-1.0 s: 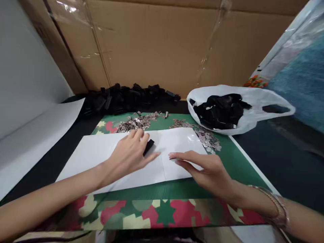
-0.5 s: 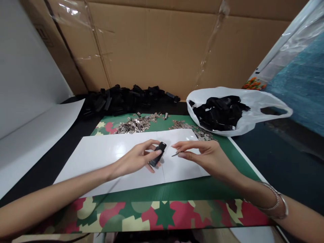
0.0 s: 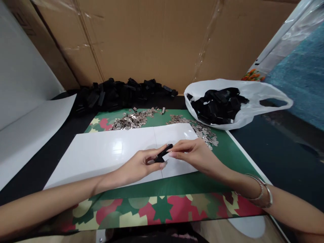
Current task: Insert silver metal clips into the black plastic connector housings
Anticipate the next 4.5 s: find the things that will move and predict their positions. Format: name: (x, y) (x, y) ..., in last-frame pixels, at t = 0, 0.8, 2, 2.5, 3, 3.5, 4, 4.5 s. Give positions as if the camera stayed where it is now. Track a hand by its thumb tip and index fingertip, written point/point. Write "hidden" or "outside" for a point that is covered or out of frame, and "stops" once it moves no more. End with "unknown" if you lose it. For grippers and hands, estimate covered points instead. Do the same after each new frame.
black plastic connector housing: (162, 155) (161, 156) (156, 147) (147, 149) (151, 152) (155, 155) (158, 157) (156, 159)
silver metal clip: hidden hidden hidden hidden hidden (182, 140) (167, 147) (164, 152)
left hand: (166, 165)/(169, 144) (164, 165)/(172, 146) (157, 147)/(159, 144) (152, 146)/(160, 147) (157, 149)/(165, 151) (156, 147)/(166, 144) (161, 154)/(168, 145) (159, 153)/(168, 150)
right hand: (170, 154)/(167, 155) (169, 155)/(170, 153) (160, 170)/(155, 154) (208, 143)/(205, 145) (210, 132)/(210, 135) (183, 140)/(183, 140) (168, 147)/(170, 151) (167, 160)/(165, 143)

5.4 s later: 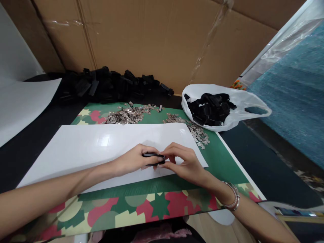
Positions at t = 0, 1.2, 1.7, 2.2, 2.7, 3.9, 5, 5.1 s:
black plastic connector housing: (154, 159) (156, 164) (159, 165) (161, 165) (156, 161) (156, 165) (137, 138) (137, 138)
left hand: (165, 159)/(163, 165) (164, 157)/(169, 151) (169, 164)/(163, 147) (169, 162)/(168, 147) (166, 154)/(164, 165) (167, 164)/(161, 169) (142, 126)/(150, 136) (142, 126)/(150, 137)
right hand: (160, 166)/(159, 158) (168, 156)/(162, 151) (168, 156)/(162, 147) (170, 155)/(167, 148) (170, 146)/(167, 158) (162, 163)/(169, 165) (145, 108)/(145, 110) (146, 110)/(147, 113)

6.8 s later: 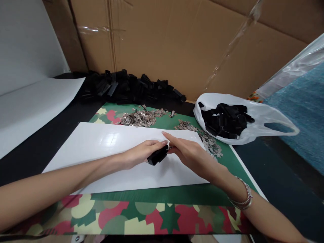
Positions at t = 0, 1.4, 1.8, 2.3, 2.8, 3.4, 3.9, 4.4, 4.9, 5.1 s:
black plastic connector housing: (158, 155) (170, 162) (151, 157) (151, 160) (151, 161) (151, 159) (163, 158) stops
silver metal clip: (168, 145) (169, 147) (168, 144) (162, 149) (159, 148) (163, 153) hidden hidden hidden hidden
left hand: (169, 143)/(167, 154) (170, 150)/(170, 153) (162, 133)/(159, 151) (162, 135)/(162, 154) (163, 135)/(160, 157) (162, 133)/(170, 157) (174, 159)/(172, 168) (175, 158)/(171, 167) (174, 163)/(169, 168) (174, 162)/(168, 167)
right hand: (177, 149)/(163, 134) (170, 147)/(168, 143) (170, 150)/(168, 144) (167, 149)/(159, 142) (163, 150)/(158, 142) (163, 159)/(160, 151) (173, 163)/(172, 156) stops

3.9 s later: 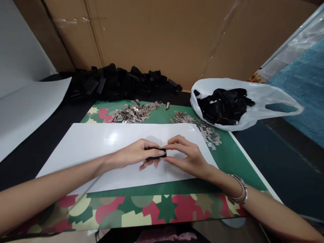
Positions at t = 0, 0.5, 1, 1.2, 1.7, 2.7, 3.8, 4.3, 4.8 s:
black plastic connector housing: (155, 153) (155, 153) (155, 155) (155, 155) (157, 156) (182, 130) hidden hidden hidden
black plastic connector housing: hidden hidden hidden hidden hidden hidden hidden (157, 130) (155, 149)
left hand: (166, 153)/(165, 161) (166, 152)/(163, 161) (166, 157)/(161, 162) (165, 156)/(160, 161) (168, 157)/(163, 155) (166, 154)/(166, 139) (160, 153)/(163, 152) (158, 145)/(148, 122) (160, 149)/(157, 148)
right hand: (165, 157)/(163, 150) (165, 157)/(162, 150) (165, 159)/(162, 151) (166, 159)/(162, 152) (166, 166)/(169, 161) (194, 136)/(197, 134) (137, 93)/(138, 90) (157, 135)/(167, 136) (164, 126)/(163, 127)

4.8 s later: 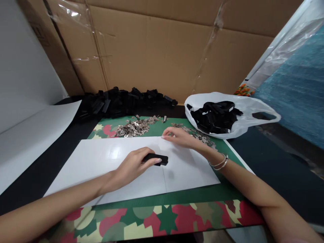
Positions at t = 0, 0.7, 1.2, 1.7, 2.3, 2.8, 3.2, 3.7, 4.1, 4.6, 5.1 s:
black plastic connector housing: (155, 159) (158, 164) (154, 150) (154, 151) (154, 150) (155, 152) (155, 151) (156, 151) (156, 151) (160, 154) (162, 159)
small white sticker: hidden hidden hidden hidden hidden hidden hidden (155, 140) (154, 141) (169, 161) (166, 163)
left hand: (159, 159)/(157, 158) (162, 165)/(153, 162) (158, 150)/(150, 149) stops
right hand: (162, 137)/(162, 138) (161, 146)/(164, 140) (167, 134)/(159, 129) (163, 137)/(159, 134) (163, 134)/(162, 135) (165, 141)/(162, 140) (160, 140)/(161, 140) (156, 137)/(158, 139) (152, 137)/(155, 140) (173, 162)/(174, 164) (169, 165)/(169, 167)

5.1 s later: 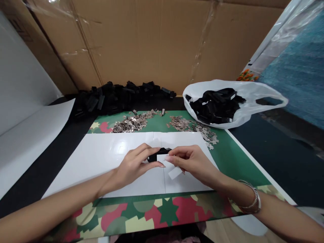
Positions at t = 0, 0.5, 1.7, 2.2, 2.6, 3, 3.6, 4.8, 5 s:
small white sticker: (175, 172) (174, 171) hidden (186, 133) (182, 133) (179, 134) (171, 135) (167, 162) (167, 162)
left hand: (161, 167)/(161, 149) (161, 166)/(161, 150) (162, 167)/(161, 152) (160, 157)/(159, 151) (160, 156)/(157, 152) (157, 153)/(158, 147) (161, 153)/(163, 150) (163, 168)/(169, 155) (163, 169)/(169, 155)
right hand: (166, 160)/(167, 162) (166, 159)/(167, 161) (165, 158)/(174, 162) (190, 136)/(184, 132) (154, 102)/(149, 84) (149, 103)/(152, 83) (177, 157)/(175, 133) (171, 158)/(172, 145) (171, 158)/(172, 146)

